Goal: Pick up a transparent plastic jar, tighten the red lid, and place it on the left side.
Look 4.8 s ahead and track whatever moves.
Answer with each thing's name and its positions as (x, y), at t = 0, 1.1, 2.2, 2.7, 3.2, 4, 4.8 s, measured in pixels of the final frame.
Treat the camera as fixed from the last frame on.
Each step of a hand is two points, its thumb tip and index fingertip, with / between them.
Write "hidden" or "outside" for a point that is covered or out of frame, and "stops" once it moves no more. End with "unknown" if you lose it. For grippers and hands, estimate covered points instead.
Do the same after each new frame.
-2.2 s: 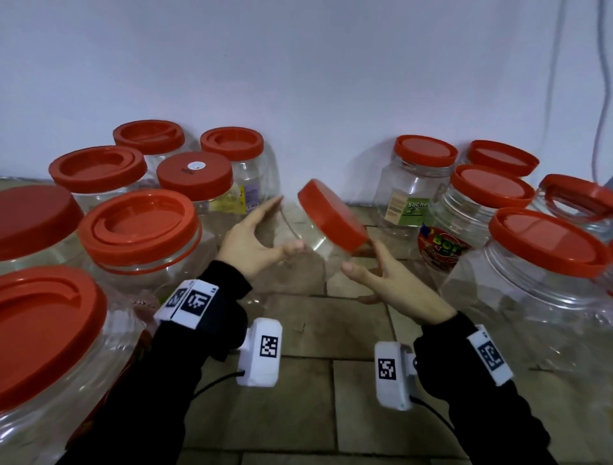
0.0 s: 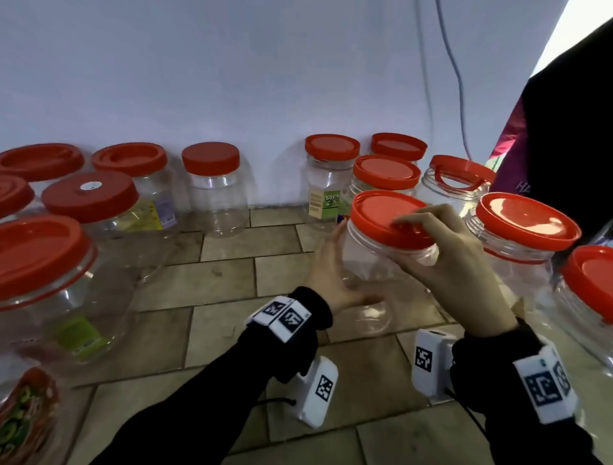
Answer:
clear plastic jar with red handle lid: (383, 261) (246, 255) (244, 262) (253, 263) (250, 262) (247, 257) (210, 235)
left hand: (388, 297)/(348, 221) (243, 307)/(214, 217) (254, 309)/(232, 217) (261, 311)/(240, 220) (258, 312)/(239, 218) (244, 303)/(223, 211) (209, 254)/(172, 226)
right hand: (389, 255)/(395, 220) (297, 228)/(286, 225) (264, 250)/(280, 196) (269, 247)/(287, 203) (289, 293)/(278, 202) (282, 280)/(266, 195) (227, 252)/(251, 218)

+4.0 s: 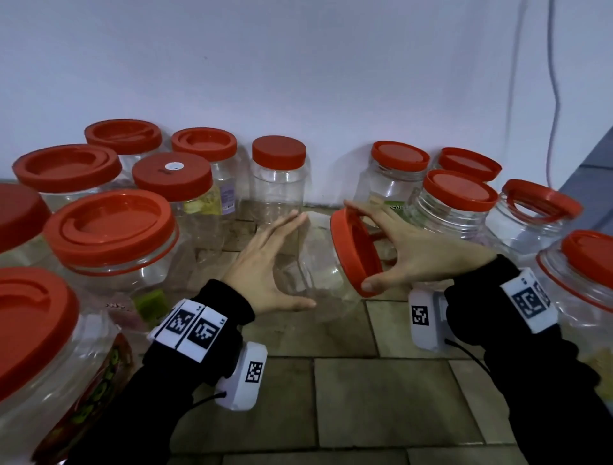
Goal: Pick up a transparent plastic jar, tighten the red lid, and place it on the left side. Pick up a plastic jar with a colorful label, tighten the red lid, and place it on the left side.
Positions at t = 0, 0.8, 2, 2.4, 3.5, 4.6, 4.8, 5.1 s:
clear plastic jar with red handle lid: (326, 261) (276, 230) (260, 211) stops
red-lidded jar with colorful label: (447, 216) (447, 216) (447, 228) (453, 220) (381, 255) (313, 312) (315, 314) (318, 318)
left hand: (317, 306)/(306, 211) (273, 248)/(238, 214) (398, 225)/(389, 190) (475, 240)/(413, 201) (385, 294)/(328, 224) (316, 386)/(279, 262) (324, 395)/(279, 254) (327, 388)/(297, 251)
right hand: (356, 289)/(345, 199) (295, 249)/(315, 218) (470, 200)/(479, 175) (456, 223)/(465, 202) (404, 241)/(409, 212) (361, 254)/(351, 252) (359, 255)/(353, 249) (340, 329)/(355, 237)

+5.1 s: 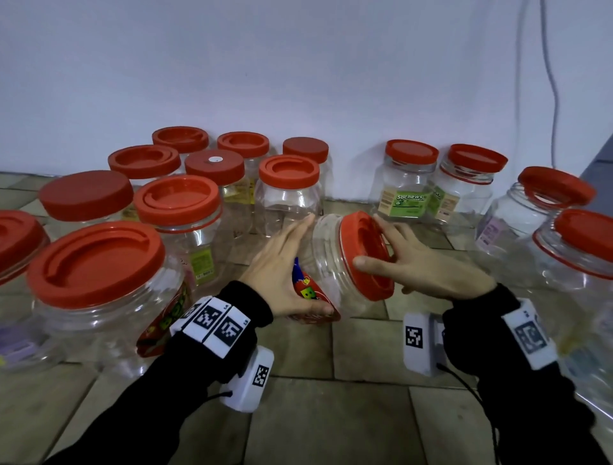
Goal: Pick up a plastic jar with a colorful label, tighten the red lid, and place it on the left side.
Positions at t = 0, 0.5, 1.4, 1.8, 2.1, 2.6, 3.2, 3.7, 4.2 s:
red-lidded jar with colorful label: (333, 266) (339, 268) (330, 263) (329, 261) (335, 263) (333, 264) (330, 263) (322, 258) (285, 254)
left hand: (339, 316)/(318, 214) (342, 315)/(326, 216) (336, 306)/(317, 208) (336, 306)/(315, 208) (342, 307)/(322, 209) (342, 313)/(323, 212) (336, 309)/(318, 216) (323, 303)/(298, 211) (284, 282)/(241, 223)
right hand: (348, 263)/(364, 208) (361, 274)/(368, 210) (358, 284)/(368, 202) (352, 245)/(366, 204) (356, 221)/(362, 219) (351, 240)/(366, 211) (354, 273)/(353, 206) (335, 241)/(345, 201) (302, 254)/(320, 209)

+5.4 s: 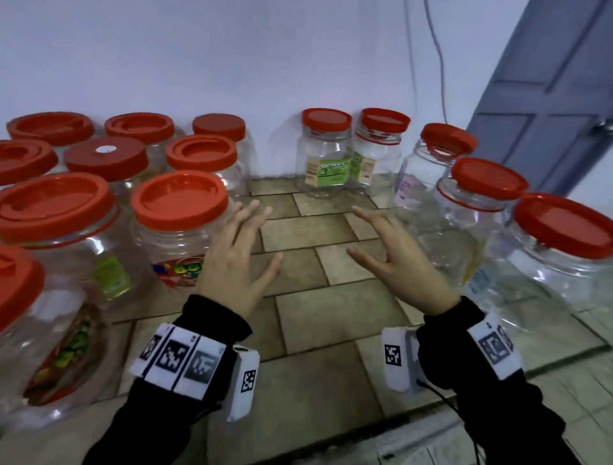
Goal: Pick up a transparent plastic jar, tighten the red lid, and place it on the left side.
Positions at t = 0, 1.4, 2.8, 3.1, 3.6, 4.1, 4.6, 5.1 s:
clear red-lidded jar with small blue sticker: (541, 264) (524, 263) (265, 312) (272, 301) (275, 299) (275, 289) (227, 300) (158, 319)
left hand: (283, 251)/(271, 211) (470, 321)/(394, 242) (267, 380)/(241, 254) (277, 371)/(241, 250) (276, 365)/(238, 248) (289, 357)/(236, 245) (249, 367)/(157, 279) (177, 392)/(86, 319)
right hand: (346, 244)/(350, 204) (605, 227)/outside (318, 357)/(288, 225) (307, 321)/(298, 224) (301, 322)/(291, 217) (296, 308)/(282, 205) (256, 317)/(259, 212) (182, 335)/(195, 235)

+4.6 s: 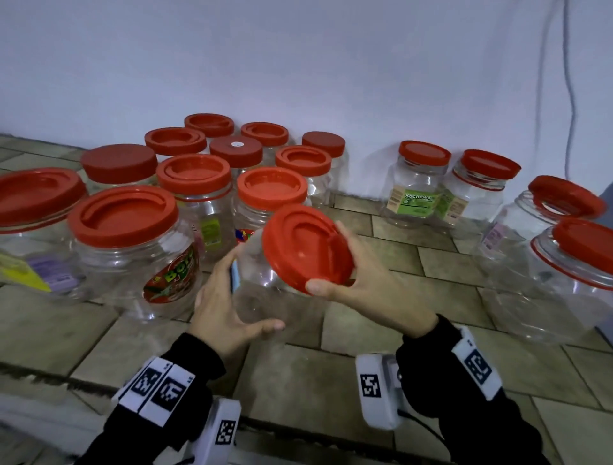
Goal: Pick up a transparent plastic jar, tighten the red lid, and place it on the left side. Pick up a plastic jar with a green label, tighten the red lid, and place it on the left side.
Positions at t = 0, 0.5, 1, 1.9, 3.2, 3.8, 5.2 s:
clear red-lidded jar with small blue sticker: (285, 273) (235, 272) (240, 281) stops
red-lidded jar with green label: (416, 184) (416, 184) (416, 184) (416, 184) (437, 202) (416, 238) (413, 237)
left hand: (285, 328)/(242, 241) (230, 324)/(190, 255) (205, 282)/(205, 248) (422, 224)/(419, 216) (417, 222)/(403, 175) (431, 243)/(405, 199) (420, 241)/(406, 197)
right hand: (302, 288)/(332, 213) (246, 286)/(278, 218) (348, 294)/(346, 260) (435, 231)/(431, 220) (496, 150)/(496, 142) (454, 209)/(450, 206) (436, 259)/(445, 194)

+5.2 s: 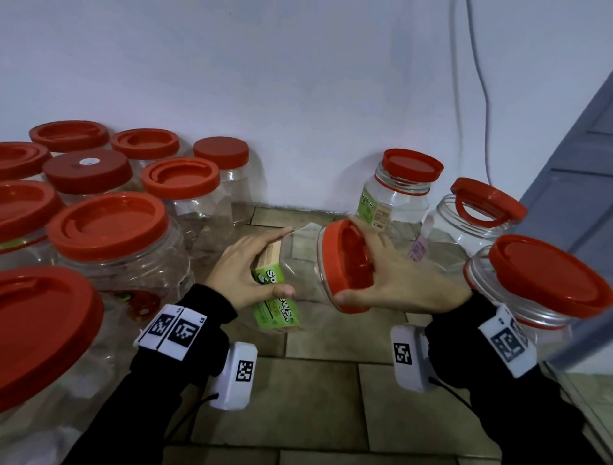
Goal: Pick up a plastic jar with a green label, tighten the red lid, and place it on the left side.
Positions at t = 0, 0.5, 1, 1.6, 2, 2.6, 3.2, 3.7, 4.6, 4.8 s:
red-lidded jar with green label: (306, 273) (305, 266) (306, 265) (314, 275) (316, 276) (314, 277) (309, 274) (306, 261) (280, 187) (282, 186)
left hand: (297, 289)/(294, 221) (295, 278)/(285, 216) (299, 280)/(291, 215) (316, 295)/(307, 226) (320, 299)/(313, 229) (320, 310)/(311, 235) (310, 301)/(303, 227) (308, 275)/(293, 213) (280, 211)/(247, 186) (277, 210)/(242, 184)
right hand: (331, 302)/(346, 213) (335, 303)/(341, 204) (332, 282)/(338, 204) (341, 229)/(352, 232) (339, 239)/(356, 228) (336, 289)/(361, 218) (331, 268)/(352, 228) (323, 234)/(348, 225) (284, 202)/(312, 186) (300, 206)/(317, 187)

